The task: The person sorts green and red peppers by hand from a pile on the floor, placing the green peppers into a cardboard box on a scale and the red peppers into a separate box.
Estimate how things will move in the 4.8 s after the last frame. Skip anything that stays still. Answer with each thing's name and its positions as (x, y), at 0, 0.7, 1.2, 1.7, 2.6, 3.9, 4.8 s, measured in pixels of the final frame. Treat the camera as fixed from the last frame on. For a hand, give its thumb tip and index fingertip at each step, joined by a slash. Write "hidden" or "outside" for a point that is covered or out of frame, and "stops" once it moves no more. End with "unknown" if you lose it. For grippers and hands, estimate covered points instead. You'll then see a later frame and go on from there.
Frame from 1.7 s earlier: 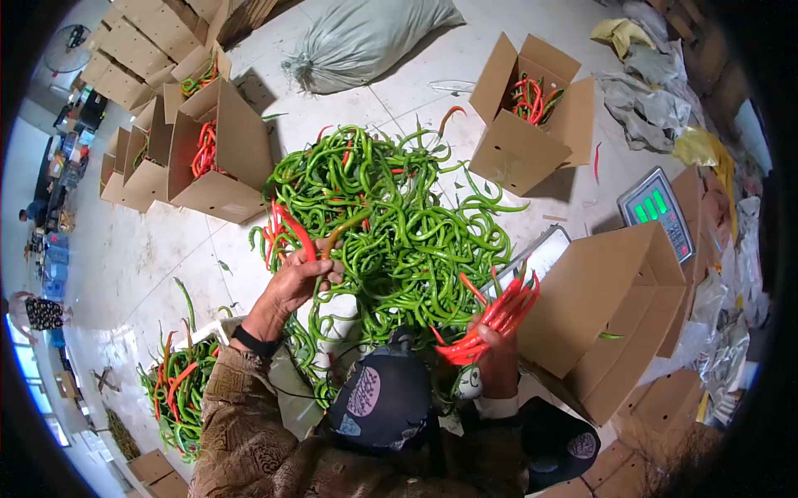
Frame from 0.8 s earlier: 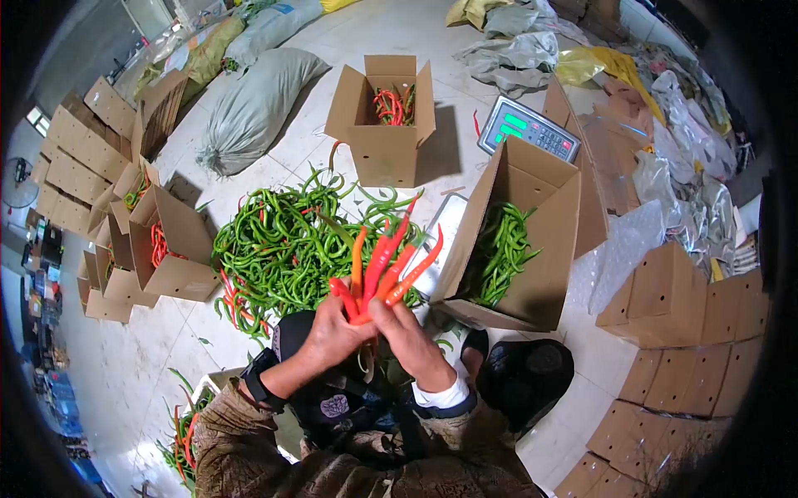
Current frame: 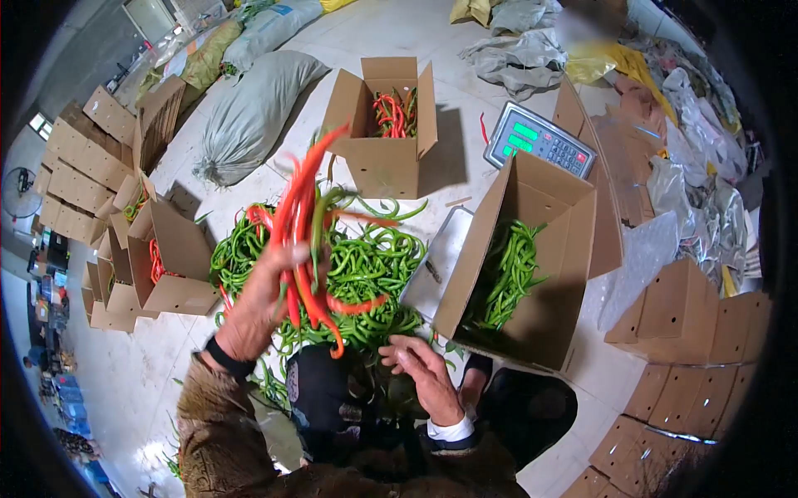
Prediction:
bunch of red peppers: (303, 237) (389, 113) stops
bunch of green peppers: hidden hidden hidden (348, 271) (340, 283) (282, 276) hidden
left hand: (303, 245)/(321, 232) (316, 268)/(314, 256) (334, 333)/(330, 311) (308, 264)/(313, 248) (330, 301)/(333, 289) (289, 295)/(283, 279) (484, 305)/(448, 247)
right hand: (402, 352)/(391, 341) (412, 341)/(408, 341) (411, 344)/(414, 338) (395, 329)/(402, 320) (380, 323)/(384, 316) (321, 300)/(313, 275) (573, 300)/(566, 291)

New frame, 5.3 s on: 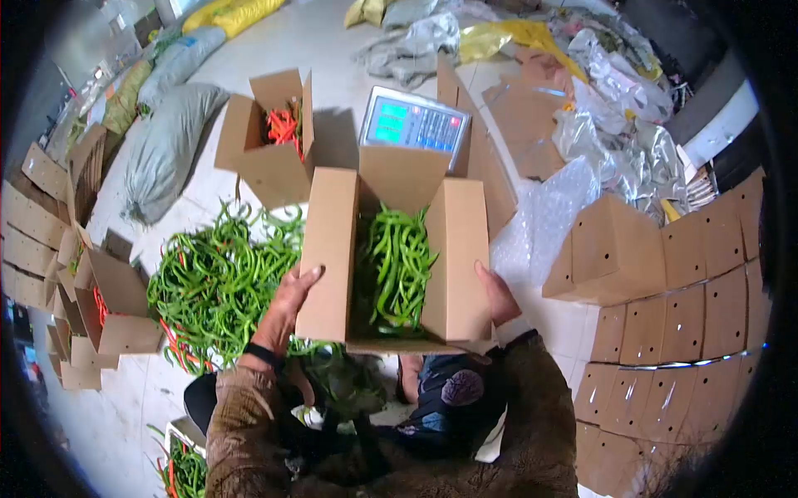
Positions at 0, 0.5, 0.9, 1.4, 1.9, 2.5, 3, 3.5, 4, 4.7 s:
bunch of green peppers: hidden hidden hidden hidden (257, 284) (270, 262) (278, 267) (213, 271) (139, 326) (170, 346)
left hand: (320, 267)/(320, 254) (357, 262)/(356, 249) (309, 255)/(304, 240) (218, 330)/(215, 315) (238, 299)/(235, 282) (274, 272)/(266, 245) (271, 279)/(273, 259) (204, 287)/(205, 269) (126, 310)/(125, 286) (150, 330)/(149, 317)
right hand: (477, 263)/(458, 265) (445, 259)/(432, 258) (499, 261)/(502, 251) (343, 411)/(335, 401) (308, 358)/(312, 362) (309, 352)/(309, 352) (305, 344)/(304, 345) (292, 357)/(290, 355) (268, 359)/(265, 349) (233, 382)/(226, 399)

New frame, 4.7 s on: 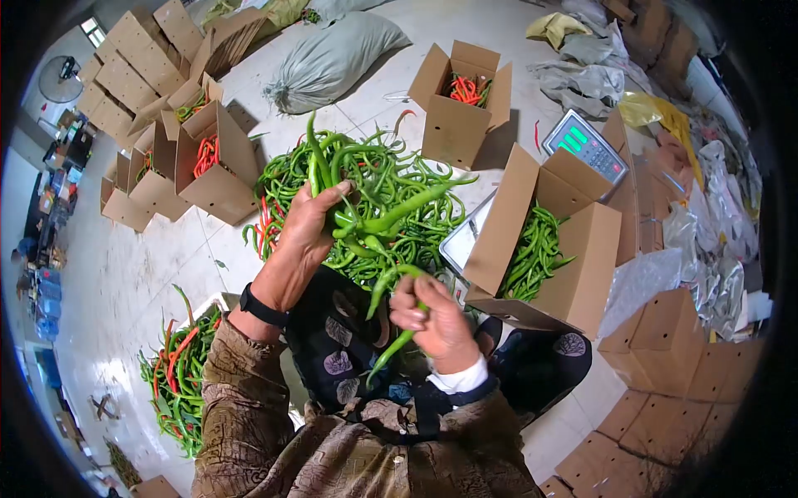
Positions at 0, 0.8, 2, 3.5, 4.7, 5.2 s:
bunch of green peppers: (355, 212) (395, 265) (419, 270) (533, 273) (556, 250) hidden
left hand: (346, 185)/(342, 174) (375, 233)/(387, 223) (380, 277)/(400, 244) (459, 321)/(458, 302) (329, 244)/(333, 242) (372, 260)/(368, 238)
right hand: (432, 270)/(407, 285) (386, 320)/(372, 286) (438, 288)/(414, 253) (504, 349)/(491, 282) (551, 269)/(559, 258) (426, 325)/(430, 305)

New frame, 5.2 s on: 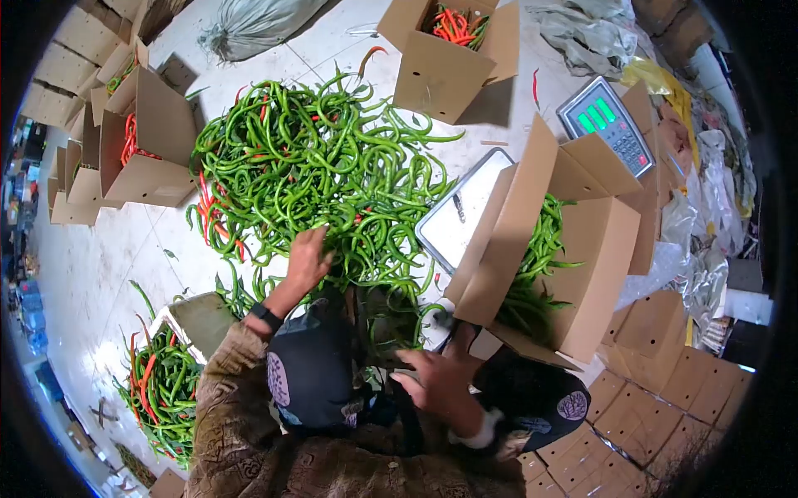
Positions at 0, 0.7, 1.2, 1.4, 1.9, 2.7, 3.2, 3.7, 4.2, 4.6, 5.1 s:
bunch of curly green peppers: (334, 230) (308, 220) (281, 208) (280, 204) (276, 202) (295, 206) (222, 207) (253, 376) (347, 420) (246, 335) (267, 391)
long green pepper: hidden hidden hidden hidden hidden hidden (249, 120) (406, 328) (556, 399) (599, 419) hidden
curved dark green pepper: hidden hidden hidden hidden hidden hidden (175, 230) (192, 392) (231, 417) (153, 341) (165, 389)
left hand: (332, 257)/(324, 230) (298, 223)/(298, 213) (283, 228)/(275, 207) (287, 223)/(275, 194) (284, 225)/(274, 188) (281, 215)/(276, 196) (232, 211)/(233, 183) (300, 393)/(301, 327) (347, 410)/(360, 358) (241, 335)/(242, 289) (267, 389)/(268, 342)
right hand: (402, 377)/(407, 352) (393, 317)/(393, 299) (386, 317)/(387, 303) (389, 320)/(389, 305) (383, 327)/(383, 310) (380, 329)/(378, 308) (378, 321)/(378, 305) (389, 393)/(354, 312) (537, 421)/(533, 380) (571, 436)/(584, 412) (372, 450)/(383, 408)

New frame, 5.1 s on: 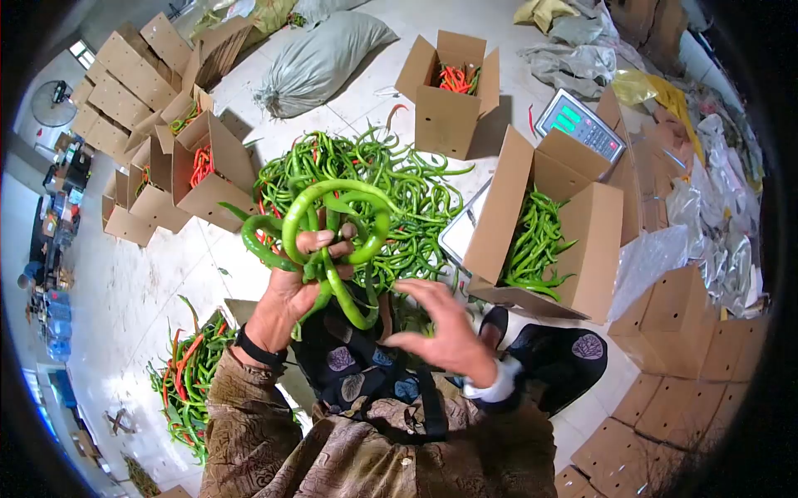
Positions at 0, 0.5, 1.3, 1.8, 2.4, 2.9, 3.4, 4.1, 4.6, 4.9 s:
bunch of curly green peppers: (327, 237) (336, 233) (416, 252) (429, 246) (485, 238) (489, 242) (615, 213) hidden hidden hidden
curved dark green pepper: (256, 239) (290, 235) (422, 257) (438, 254) (457, 250) (426, 229) hidden hidden hidden hidden
left hand: (327, 235)/(332, 217) (338, 228)/(344, 216) (415, 280)/(386, 223) (425, 284)/(414, 246) (435, 326)/(451, 307) (410, 259)/(403, 247) (210, 358)/(207, 355) (304, 303)/(309, 290) (362, 286)/(360, 279) (366, 277)/(369, 272)
right hand: (391, 333)/(401, 288) (480, 305)/(467, 300) (434, 264)/(427, 232) (434, 272)/(419, 250) (520, 242)/(493, 209) (522, 245)/(496, 209) (605, 237)/(609, 193) (465, 340)/(473, 319) (451, 307)/(459, 304) (436, 310)/(443, 301)

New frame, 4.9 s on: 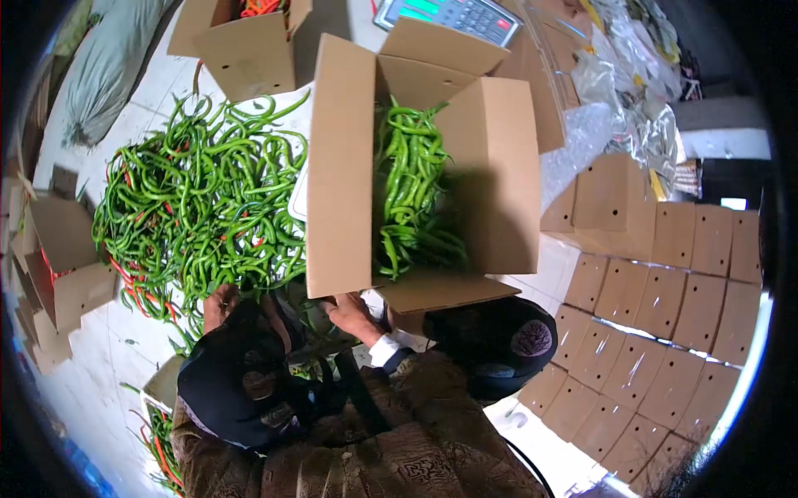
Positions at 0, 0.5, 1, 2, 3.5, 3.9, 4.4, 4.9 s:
bunch of green peppers: hidden hidden (275, 261) (290, 264) (96, 303) (72, 315) (110, 362) (148, 341)
left hand: (234, 299)/(235, 290) (250, 293)/(247, 274) (228, 274)/(223, 256) (281, 274)/(281, 265) (111, 300)/(109, 240) (87, 296)/(86, 261) (93, 316)/(92, 274) (151, 350)/(143, 293)
right hand: (323, 304)/(328, 286) (332, 304)/(332, 288) (335, 281)/(338, 274) (320, 271)/(327, 265) (174, 293)/(172, 280) (143, 228)/(138, 225) (151, 360)/(135, 325) (194, 312)/(176, 296)

